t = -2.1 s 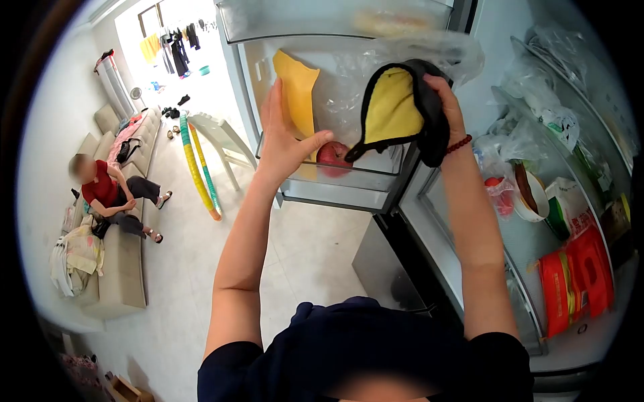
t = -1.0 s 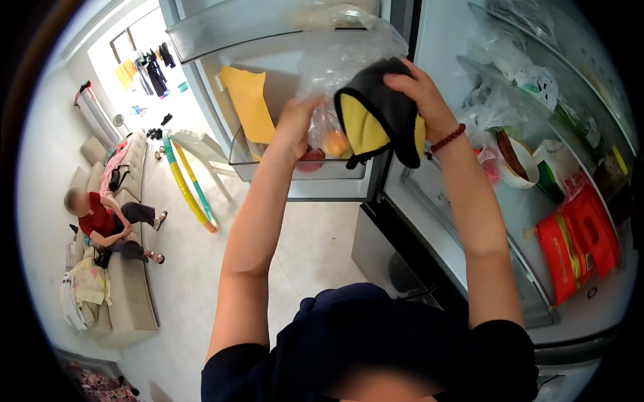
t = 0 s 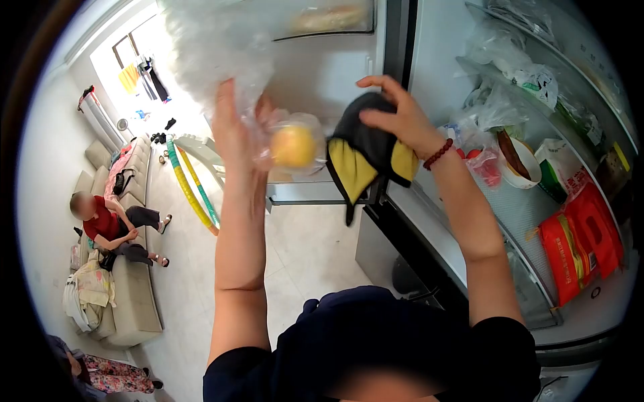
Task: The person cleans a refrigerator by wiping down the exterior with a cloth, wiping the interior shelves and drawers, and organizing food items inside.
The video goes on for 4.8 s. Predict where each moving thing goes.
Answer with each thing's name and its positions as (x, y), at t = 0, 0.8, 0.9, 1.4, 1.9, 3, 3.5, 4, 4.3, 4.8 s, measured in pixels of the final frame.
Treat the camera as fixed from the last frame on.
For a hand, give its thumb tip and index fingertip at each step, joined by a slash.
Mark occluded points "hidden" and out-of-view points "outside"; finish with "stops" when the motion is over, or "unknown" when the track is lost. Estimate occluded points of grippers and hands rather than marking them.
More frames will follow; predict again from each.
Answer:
gray and yellow cloth: (367, 151) (342, 152) (345, 152) stops
yellow food pouch: (256, 118) (264, 123) (267, 123) (273, 121) (241, 131) (539, 182) (547, 180) (545, 183) (550, 175) (550, 175)
clear plastic bag with yellow fruit: (257, 100) (232, 116) (231, 118) (236, 125) (171, 162) (510, 150) (507, 151) (489, 146) (501, 145) (523, 176)
red apple: (312, 159) (312, 159) (312, 159) (313, 162) (322, 125) hidden hidden hidden hidden hidden
left hand: (226, 82)/(245, 76) (230, 108)/(235, 107) (226, 107)/(232, 105) (242, 114)/(246, 115) (211, 130)/(205, 116) (524, 161)/(520, 156) (517, 167)/(513, 156) (503, 161)/(497, 152) (516, 159)/(514, 155) (506, 188)/(507, 158)
right hand: (364, 116)/(360, 87) (336, 157)/(324, 147) (340, 156)/(327, 147) (329, 176)/(300, 153) (323, 153)/(321, 102) (551, 212)/(559, 195) (537, 211)/(553, 200) (541, 216)/(553, 212) (520, 228)/(533, 214) (488, 188)/(494, 175)

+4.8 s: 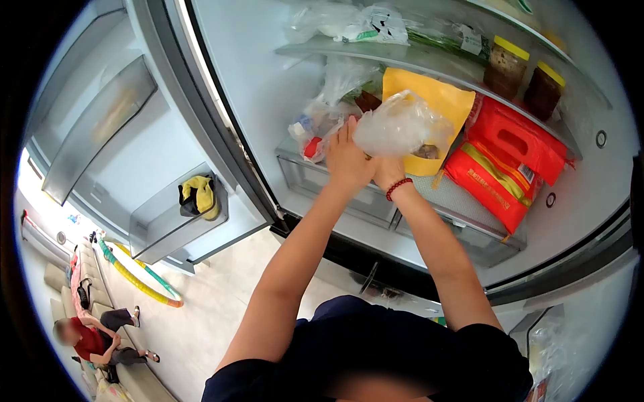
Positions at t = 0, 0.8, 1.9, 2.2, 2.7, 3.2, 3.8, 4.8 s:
gray and yellow cloth: (198, 196) (198, 196) (198, 196) (198, 196) (182, 210) (157, 237) (138, 230) (169, 226)
clear plastic bag with yellow fruit: (394, 129) (391, 155) (366, 155) stops
left hand: (374, 153)/(360, 123) (379, 177)/(379, 158) (320, 220)/(326, 199) (170, 252)/(161, 242) (149, 251)/(137, 248) (144, 251)/(137, 251) (148, 256)/(141, 257) (143, 249)/(135, 251)
right hand: (364, 159)/(365, 142) (385, 191)/(385, 170) (397, 200)/(393, 200) (203, 206)/(186, 194) (184, 217)/(174, 209) (164, 236)/(160, 245) (137, 223)/(130, 228) (161, 223)/(153, 224)

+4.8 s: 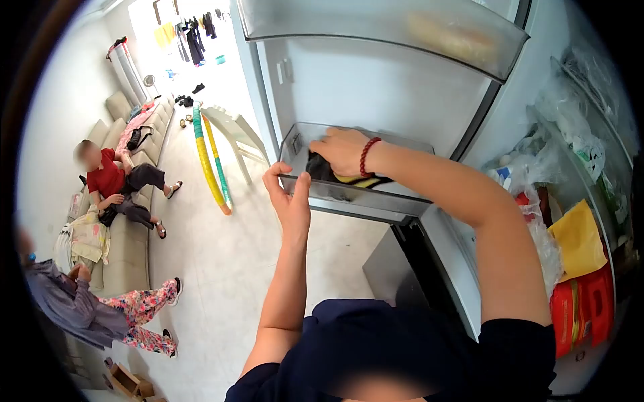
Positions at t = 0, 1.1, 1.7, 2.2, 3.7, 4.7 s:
gray and yellow cloth: (340, 169) (316, 178) (388, 194) (310, 161) (351, 167) (368, 181)
left hand: (304, 173)/(288, 167) (290, 180)/(280, 162) (293, 186)/(280, 170) (290, 179)/(277, 163) (292, 174)/(275, 158) (383, 209)/(365, 201)
right hand: (336, 160)/(321, 152) (308, 172)/(294, 172) (380, 192)/(375, 198) (335, 176)/(307, 155) (386, 159)/(394, 150) (416, 203)/(429, 202)

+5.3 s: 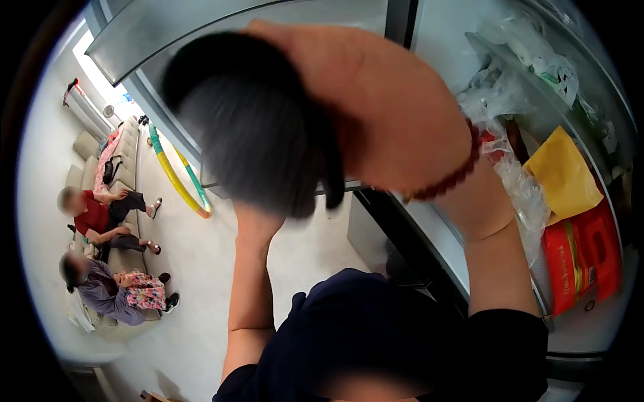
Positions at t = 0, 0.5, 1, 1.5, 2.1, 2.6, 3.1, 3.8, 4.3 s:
gray and yellow cloth: (257, 121) (346, 187) (313, 192) (331, 190) (348, 190) (365, 195) (353, 216) (264, 182) (250, 191)
left hand: (299, 182)/(261, 148) (272, 217)/(266, 205) (289, 183)/(282, 172) (294, 208)/(280, 175) (325, 174)/(312, 175) (331, 176)/(316, 180) (327, 176)/(313, 179) (328, 177)/(314, 181) (334, 181)/(318, 184)
right hand: (290, 138)/(243, 68) (428, 148)/(404, 134) (333, 170)/(340, 167) (360, 169)/(349, 146) (355, 179)/(372, 153) (336, 177)/(348, 162) (319, 207)/(322, 192) (253, 192)/(257, 177) (250, 177)/(253, 161)

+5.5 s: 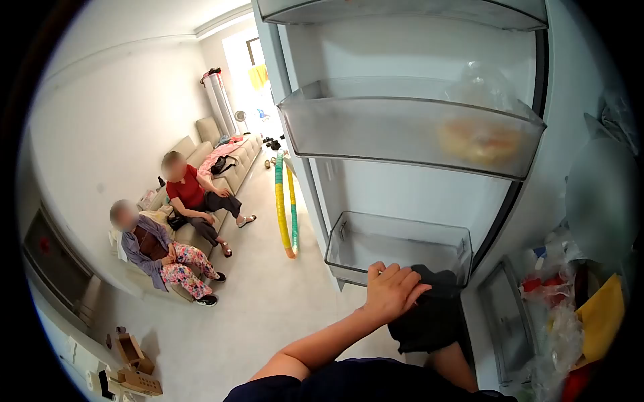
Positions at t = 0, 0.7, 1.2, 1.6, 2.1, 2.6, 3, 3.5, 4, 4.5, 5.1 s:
gray and yellow cloth: (428, 312) (434, 327) (435, 327) (423, 335) (329, 325) (347, 286) (343, 300) (345, 295) (378, 314) (352, 306) (366, 326)
left hand: (428, 287)/(416, 282) (427, 286)/(413, 282) (422, 288)/(412, 282) (373, 320)/(376, 324) (311, 307)/(331, 303) (326, 265)/(338, 263) (339, 278)/(351, 279) (326, 266)/(340, 268) (373, 289)/(381, 287) (330, 279)/(346, 282) (358, 304)/(373, 309)
right hand: (407, 298)/(411, 284) (421, 319)/(425, 310) (426, 317)/(436, 309) (403, 332)/(402, 319) (348, 325)/(330, 306) (389, 279)/(406, 280) (392, 279)/(407, 279) (395, 280)/(408, 280) (397, 285)/(410, 284) (396, 286)/(409, 284) (394, 298)/(400, 283)

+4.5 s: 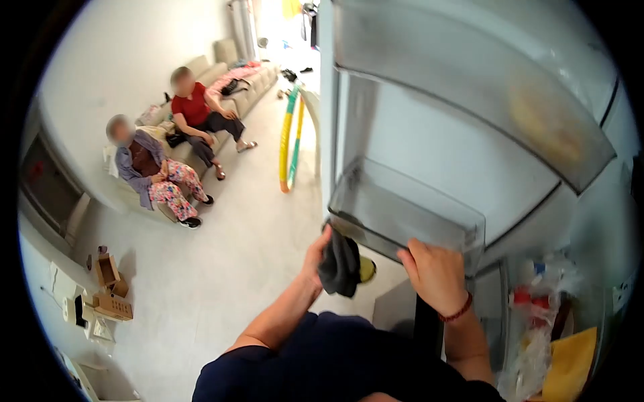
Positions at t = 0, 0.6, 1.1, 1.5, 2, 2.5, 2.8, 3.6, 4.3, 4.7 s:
gray and yellow cloth: (343, 261) (354, 289) (359, 276) (336, 276) (336, 248) (336, 255) (335, 254) (333, 245) (342, 257) (393, 290)
left hand: (326, 226)/(343, 233) (351, 262)/(366, 271) (357, 255)/(367, 246) (307, 247)/(334, 248) (337, 231)/(328, 221) (326, 222)/(337, 224) (333, 222)/(339, 222) (329, 222)/(337, 229) (344, 238)/(346, 236) (392, 273)/(398, 258)
right hand: (401, 254)/(416, 256) (397, 267)/(408, 252) (390, 250)/(409, 255) (378, 248)/(387, 234) (372, 236)/(386, 241) (371, 233)/(386, 234) unknown

